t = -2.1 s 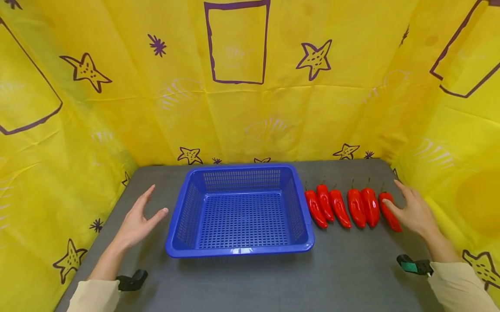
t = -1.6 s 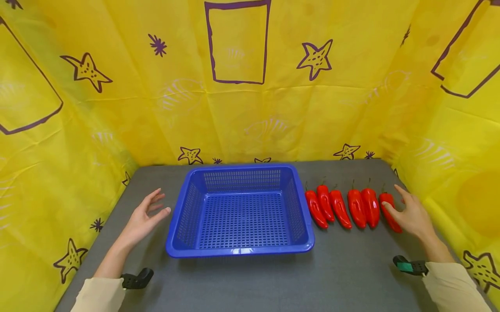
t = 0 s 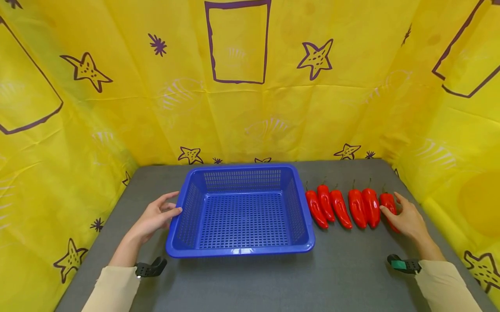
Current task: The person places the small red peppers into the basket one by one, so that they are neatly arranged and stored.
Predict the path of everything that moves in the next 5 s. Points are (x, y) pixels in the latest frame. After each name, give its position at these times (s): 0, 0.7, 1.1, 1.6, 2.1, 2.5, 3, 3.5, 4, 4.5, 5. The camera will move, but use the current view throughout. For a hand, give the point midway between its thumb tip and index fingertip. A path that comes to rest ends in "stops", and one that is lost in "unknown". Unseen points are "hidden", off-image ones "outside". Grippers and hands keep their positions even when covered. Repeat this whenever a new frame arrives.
small red pepper: (390, 211) (390, 212) (390, 211) (390, 208) (381, 199) (370, 192) (354, 185) (338, 177) (320, 172) (298, 171) (278, 176)
right hand: (389, 201) (389, 201) (389, 202) (389, 198) (378, 188) (367, 181) (350, 173) (335, 167) (315, 161) (292, 159) (271, 164)

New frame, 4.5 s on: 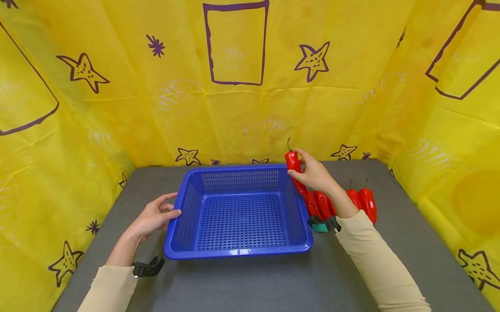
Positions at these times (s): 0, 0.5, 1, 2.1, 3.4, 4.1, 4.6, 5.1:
small red pepper: (296, 172) (276, 177) (263, 182) (233, 201) (215, 215) (211, 217) (208, 218) (203, 220)
right hand: (290, 160) (269, 164) (255, 170) (224, 190) (208, 206) (204, 208) stops

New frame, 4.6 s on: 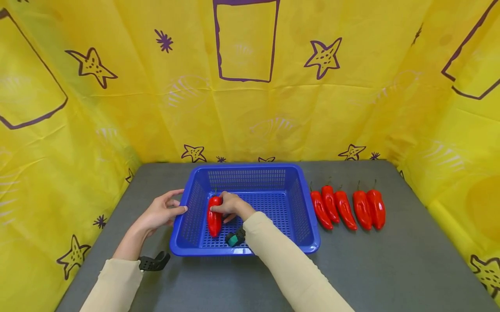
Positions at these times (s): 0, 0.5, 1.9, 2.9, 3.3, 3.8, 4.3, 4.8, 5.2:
right hand: (210, 207) (208, 208) (211, 197) (228, 176) (251, 167) (280, 162) (303, 166) (315, 178) (317, 187)

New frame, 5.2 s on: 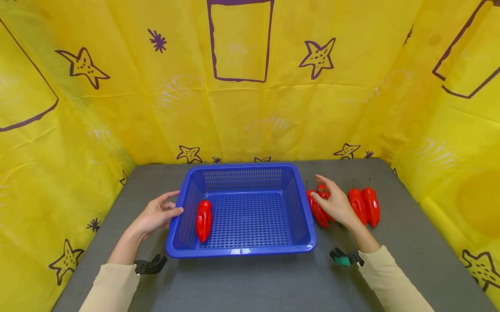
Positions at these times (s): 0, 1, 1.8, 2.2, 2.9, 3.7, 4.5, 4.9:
small red pepper: (316, 210) (317, 208) (316, 208) (316, 208) (316, 201) (319, 188) (300, 174) (285, 172)
right hand: (313, 186) (314, 199) (313, 203) (313, 203) (315, 196) (316, 181) (296, 166) (280, 166)

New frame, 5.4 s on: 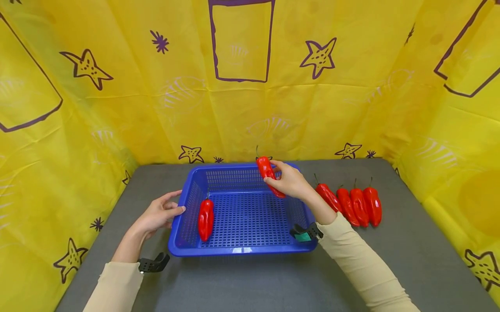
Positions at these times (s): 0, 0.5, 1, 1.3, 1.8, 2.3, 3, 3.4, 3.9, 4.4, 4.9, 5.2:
small red pepper: (269, 177) (256, 181) (246, 186) (240, 189) (234, 195) (234, 203) (236, 208) (236, 208) (236, 208) (231, 212) (226, 214) (223, 216)
right hand: (264, 170) (251, 175) (240, 181) (235, 184) (228, 191) (229, 200) (230, 206) (230, 204) (227, 199) (225, 202) (222, 205) (220, 206)

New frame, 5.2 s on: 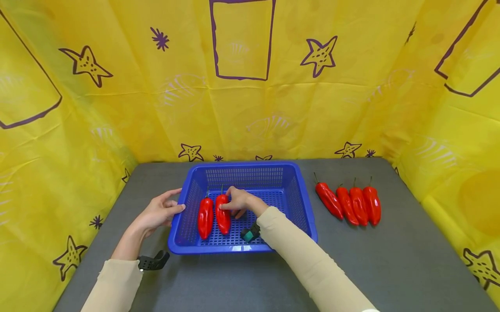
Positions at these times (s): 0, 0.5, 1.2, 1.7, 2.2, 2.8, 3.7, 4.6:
right hand: (220, 204) (218, 205) (220, 202) (222, 197) (222, 188) (237, 178) (286, 166) (320, 175)

